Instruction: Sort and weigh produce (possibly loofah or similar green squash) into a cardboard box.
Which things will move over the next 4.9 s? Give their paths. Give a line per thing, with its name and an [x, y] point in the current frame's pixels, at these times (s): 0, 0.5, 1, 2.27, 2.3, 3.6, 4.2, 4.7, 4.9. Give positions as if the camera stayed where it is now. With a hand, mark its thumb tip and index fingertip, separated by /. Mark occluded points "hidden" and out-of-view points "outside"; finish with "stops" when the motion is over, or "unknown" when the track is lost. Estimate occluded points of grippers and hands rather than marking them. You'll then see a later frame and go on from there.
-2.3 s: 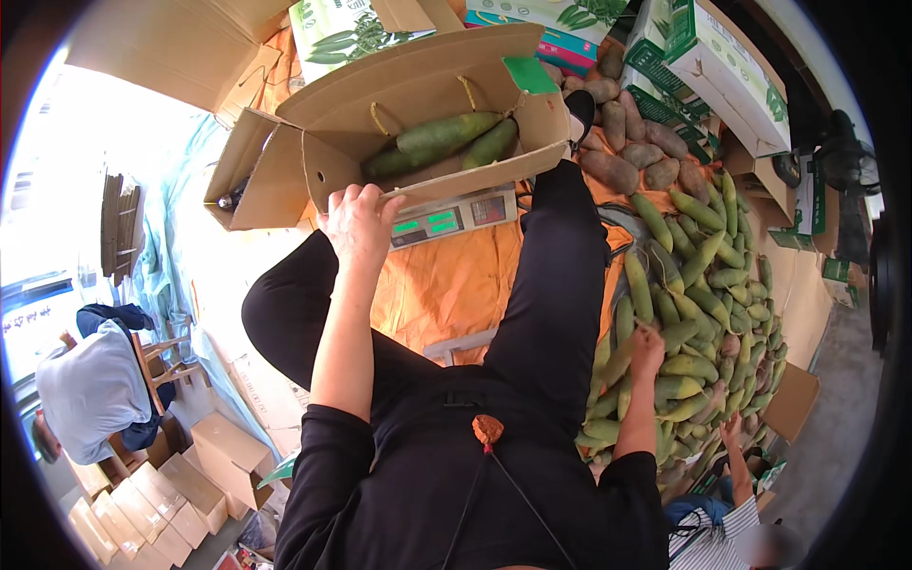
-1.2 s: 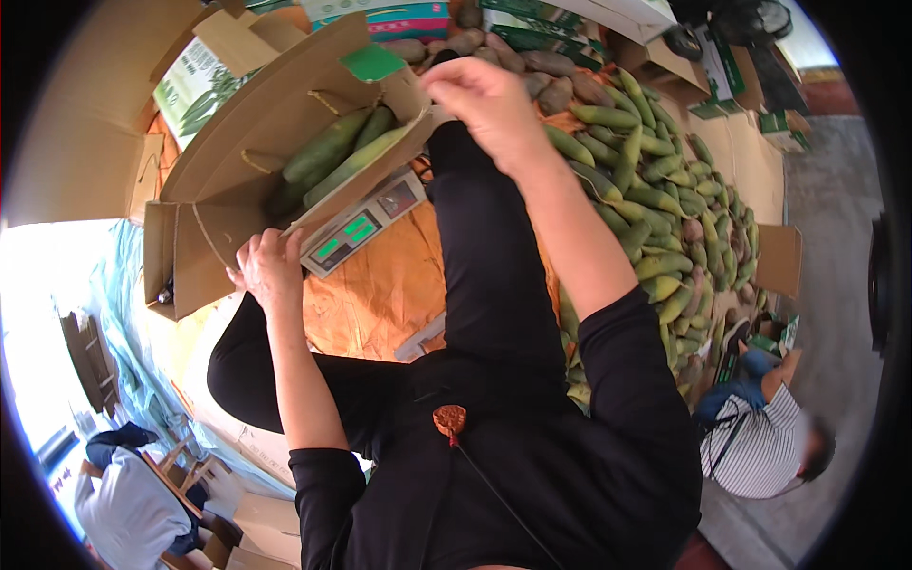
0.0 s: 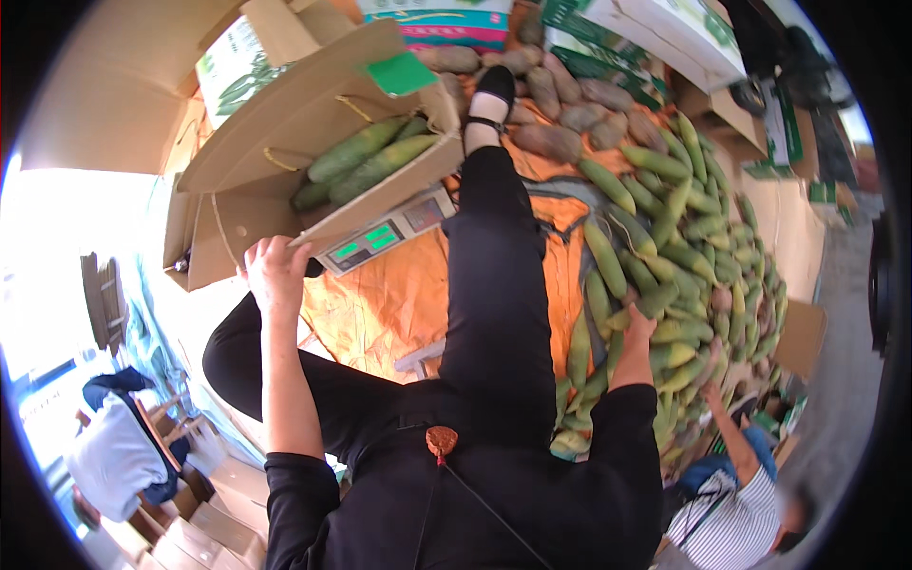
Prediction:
short green radish: [653, 302] [633, 273] [546, 127] [289, 201] stops
long green radish: [604, 259] [604, 259] [604, 259] [604, 259] [604, 259] [601, 263] [497, 117] [379, 185] [379, 185]
right hand: [630, 302]/[643, 307] [615, 291]/[629, 282] [564, 176]/[578, 116] [606, 295]/[612, 290] [607, 305]/[614, 300] [604, 279]/[611, 274] [548, 173]/[537, 131] [387, 148]/[391, 112] [517, 136]/[514, 115]

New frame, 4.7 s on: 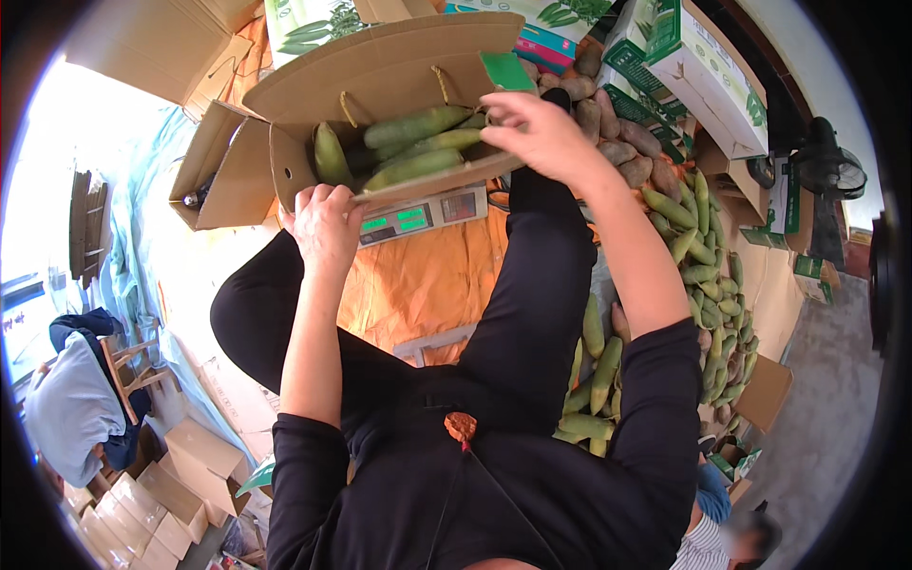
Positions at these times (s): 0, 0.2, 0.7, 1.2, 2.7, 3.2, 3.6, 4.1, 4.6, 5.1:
open cardboard produce box with green tab: [392, 121] [400, 123] [441, 121] [401, 120] stops
curved green radish: [624, 327] [624, 327] [624, 327] [624, 327] [633, 270] [556, 120] [363, 159] [371, 147] stops
left hand: [362, 208]/[349, 201] [363, 208]/[351, 198] [400, 202]/[392, 169] [357, 207]/[349, 171] [363, 232]/[345, 186] [367, 232]/[347, 185] [369, 234]/[349, 185] [366, 231]/[346, 184] [367, 233]/[348, 184] [356, 231]/[338, 182]
right hand: [486, 134]/[489, 103] [590, 160]/[588, 142] [558, 350]/[554, 351] [552, 338]/[556, 336] [640, 271]/[657, 258] [545, 167]/[580, 72] [366, 160]/[365, 98] [606, 194]/[610, 179] [549, 318]/[549, 313] [530, 321]/[529, 317]

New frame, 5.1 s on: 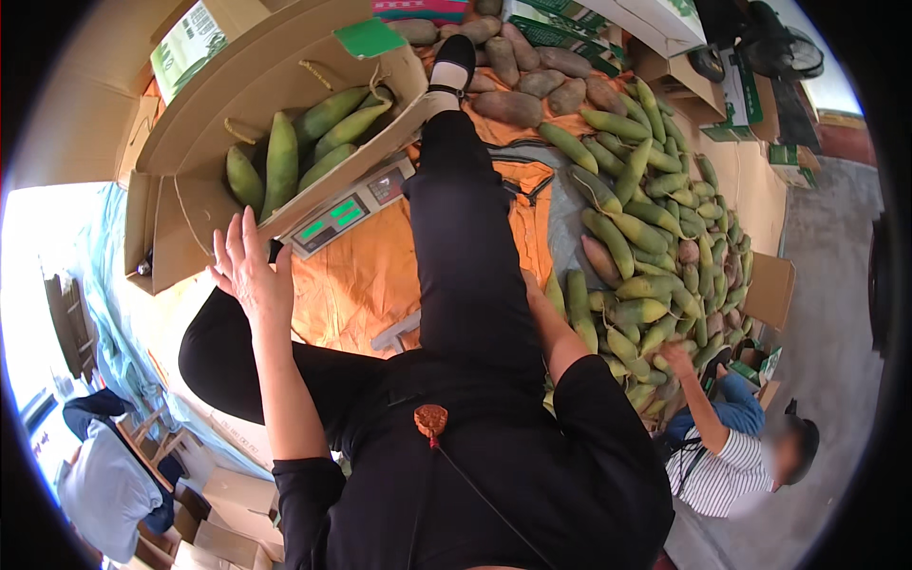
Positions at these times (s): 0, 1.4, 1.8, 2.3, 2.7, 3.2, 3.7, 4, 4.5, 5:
open cardboard produce box with green tab: [292, 131] [293, 130] [289, 128] [240, 93] [104, 276] [199, 459] [265, 465] [241, 494] stops
left hand: [282, 249]/[248, 210] [201, 189]/[215, 197] [205, 187]/[214, 190] [130, 183]/[153, 175] [66, 379]/[84, 350] [202, 470]/[210, 457] [265, 454]/[257, 456] [237, 494]/[231, 501] [156, 402]/[136, 394] [223, 248]/[214, 217]
right hand: [499, 278]/[498, 275] [432, 43]/[430, 45] [422, 31]/[420, 41] outside [118, 30]/[139, 38] [209, 372]/[228, 355] [272, 423]/[275, 416] [197, 372]/[202, 369] [346, 52]/[351, 53] [550, 16]/[565, 7]

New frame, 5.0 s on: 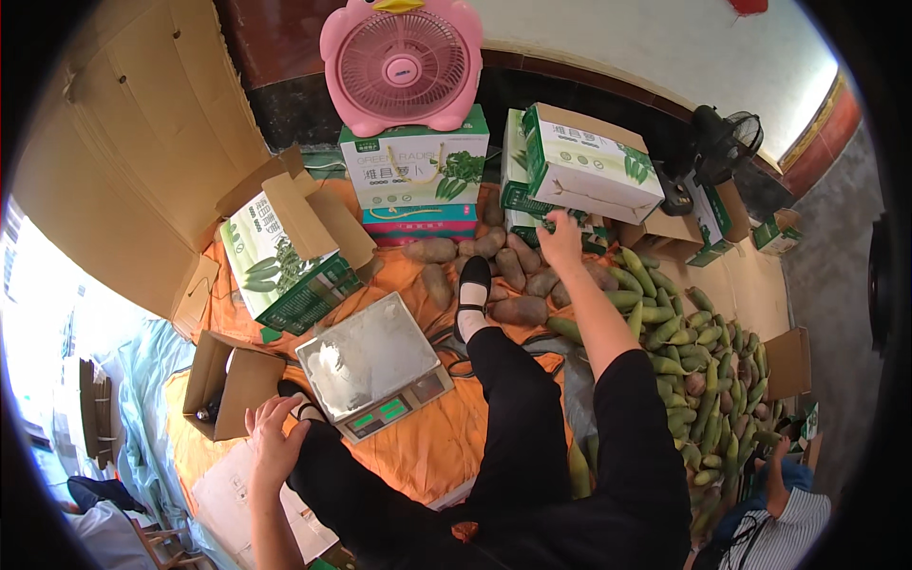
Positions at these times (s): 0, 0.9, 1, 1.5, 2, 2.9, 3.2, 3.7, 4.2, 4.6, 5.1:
white and green cardboard produce box: [591, 164] [596, 160] [596, 159] [601, 201] [590, 223] [587, 240] [519, 204] [351, 314] [354, 342] [352, 347] [360, 344]
left hand: [306, 426]/[299, 402] [290, 409]/[284, 390] [295, 411]/[290, 391] [291, 416]/[286, 395] [303, 428]/[295, 403] [333, 447]/[325, 426] [326, 461]/[318, 439] [334, 466]/[324, 446] [364, 453]/[350, 427] [347, 424]/[329, 392] [344, 407]/[332, 378]
right hand: [540, 230]/[551, 217] [553, 187]/[564, 158] [556, 197]/[568, 168] [577, 242]/[596, 228] [612, 266]/[633, 241] [594, 277]/[593, 267] [534, 268]/[525, 263] [362, 370]/[360, 372] [369, 379]/[367, 376] [485, 330]/[482, 313] [574, 407]/[575, 400]

